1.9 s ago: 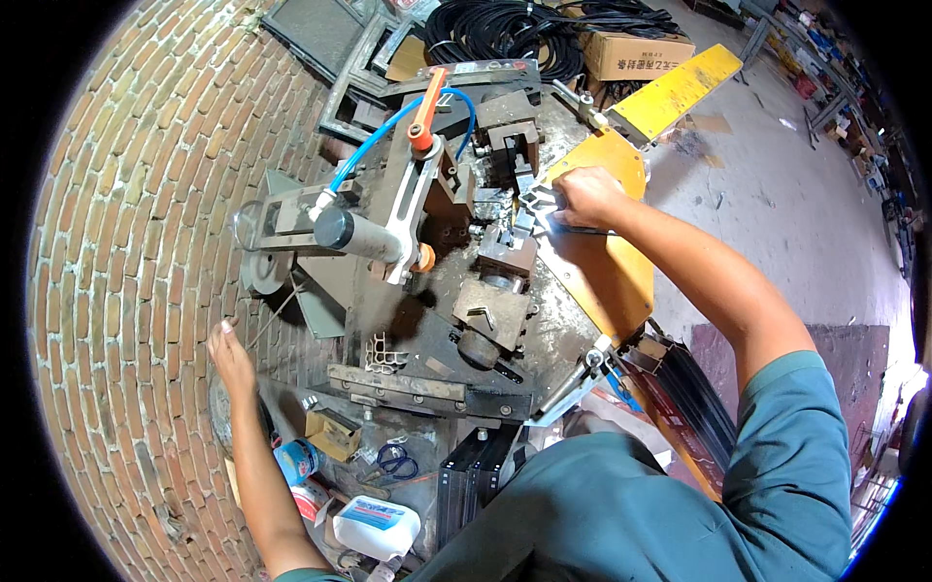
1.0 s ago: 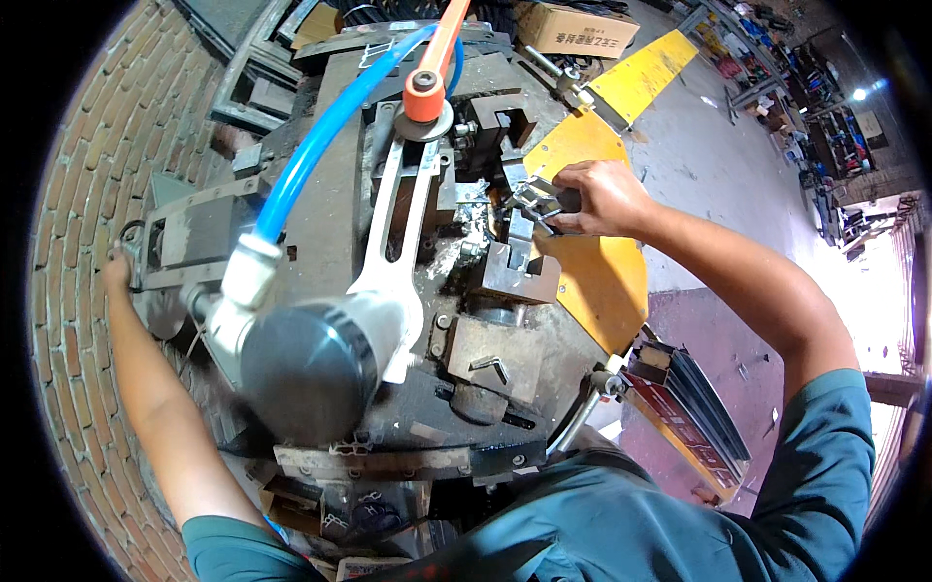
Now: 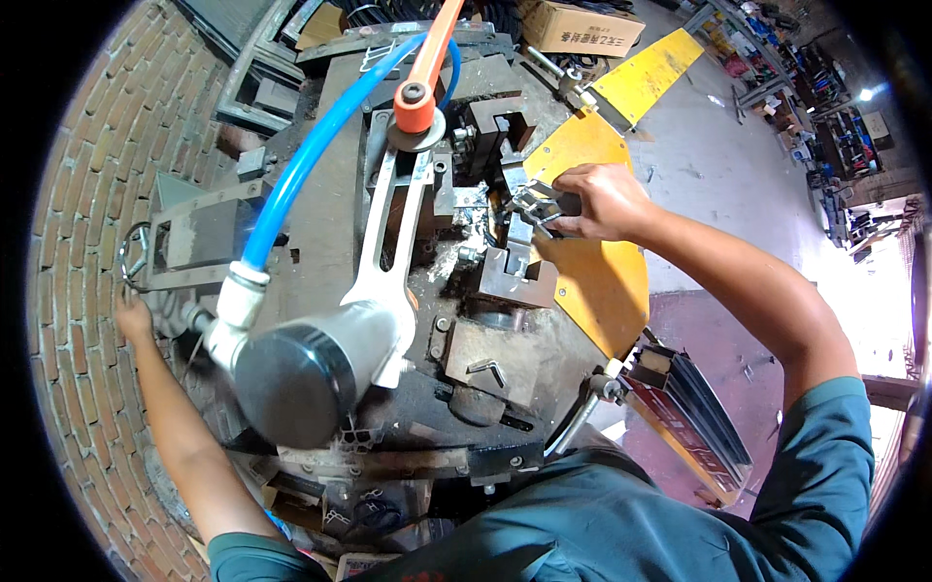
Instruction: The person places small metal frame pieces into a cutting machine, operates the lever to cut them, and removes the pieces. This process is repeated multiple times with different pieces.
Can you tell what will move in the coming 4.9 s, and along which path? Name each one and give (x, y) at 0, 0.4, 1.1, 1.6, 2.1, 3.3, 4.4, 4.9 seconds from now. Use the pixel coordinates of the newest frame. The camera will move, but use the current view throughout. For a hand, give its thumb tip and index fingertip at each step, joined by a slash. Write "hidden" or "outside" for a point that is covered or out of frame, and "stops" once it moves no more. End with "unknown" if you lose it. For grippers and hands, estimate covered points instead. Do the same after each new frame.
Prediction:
aluminium corner connector piece: (537, 205) (530, 202) (520, 174) (672, 136) (832, 368) (790, 472) (823, 333) (779, 273)
left hand: (132, 291)/(121, 286) (125, 352)/(111, 339) outside (504, 577)/(474, 580) (498, 577)/(473, 574) (788, 481)/(784, 474) (824, 344)/(816, 330) (787, 282)/(769, 276)
right hand: (559, 225)/(568, 197) (549, 223)/(562, 199) (534, 196)/(539, 170) (679, 172)/(656, 163) (827, 382)/(819, 368) (784, 482)/(792, 473) (821, 345)/(823, 341) (779, 240)/(776, 237)

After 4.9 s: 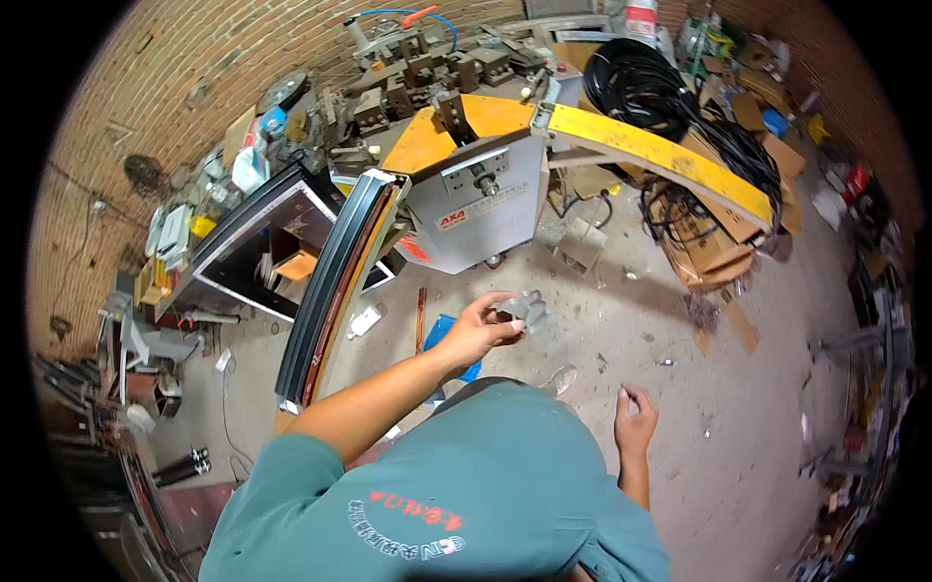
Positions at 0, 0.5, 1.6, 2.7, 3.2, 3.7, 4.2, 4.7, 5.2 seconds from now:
aluminium corner connector piece: (527, 310) (471, 205) (436, 98) (439, 96) (441, 98) stops
left hand: (519, 324)/(515, 298) (472, 215)/(461, 208) (435, 103)/(429, 111) (438, 99)/(435, 108) (438, 102)/(431, 114) (438, 99)/(433, 110) stops
right hand: (625, 396)/(626, 390) (610, 206)/(611, 203) (448, 94)/(454, 97) (448, 96)/(456, 97) (447, 98)/(454, 96) (448, 98)/(454, 97) (450, 103)/(456, 101) (457, 102)/(459, 102) (477, 113)/(475, 106)

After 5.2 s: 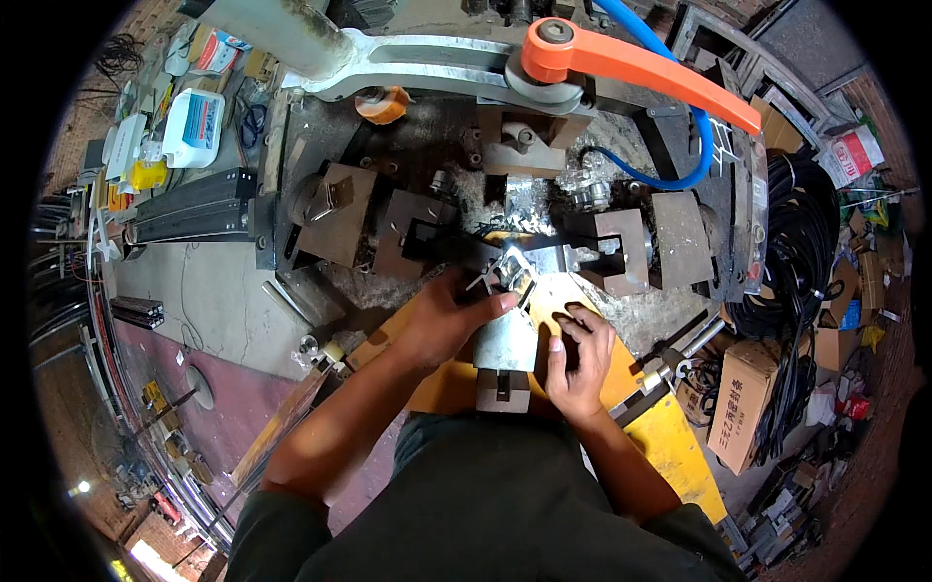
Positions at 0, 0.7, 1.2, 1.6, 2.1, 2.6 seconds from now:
aluminium corner connector piece: (507, 274) (508, 279) (506, 267) (506, 265) (524, 380) (641, 393)
left hand: (510, 299)/(493, 281) (515, 304)/(500, 288) (507, 289)/(502, 280) (503, 274)/(512, 273) (537, 409)/(532, 371) (540, 471)/(536, 426)
right hand: (557, 339)/(566, 322) (553, 341)/(561, 322) (554, 333)/(563, 321) (557, 329)/(560, 323) (543, 439)/(592, 410) (646, 415)/(682, 394)

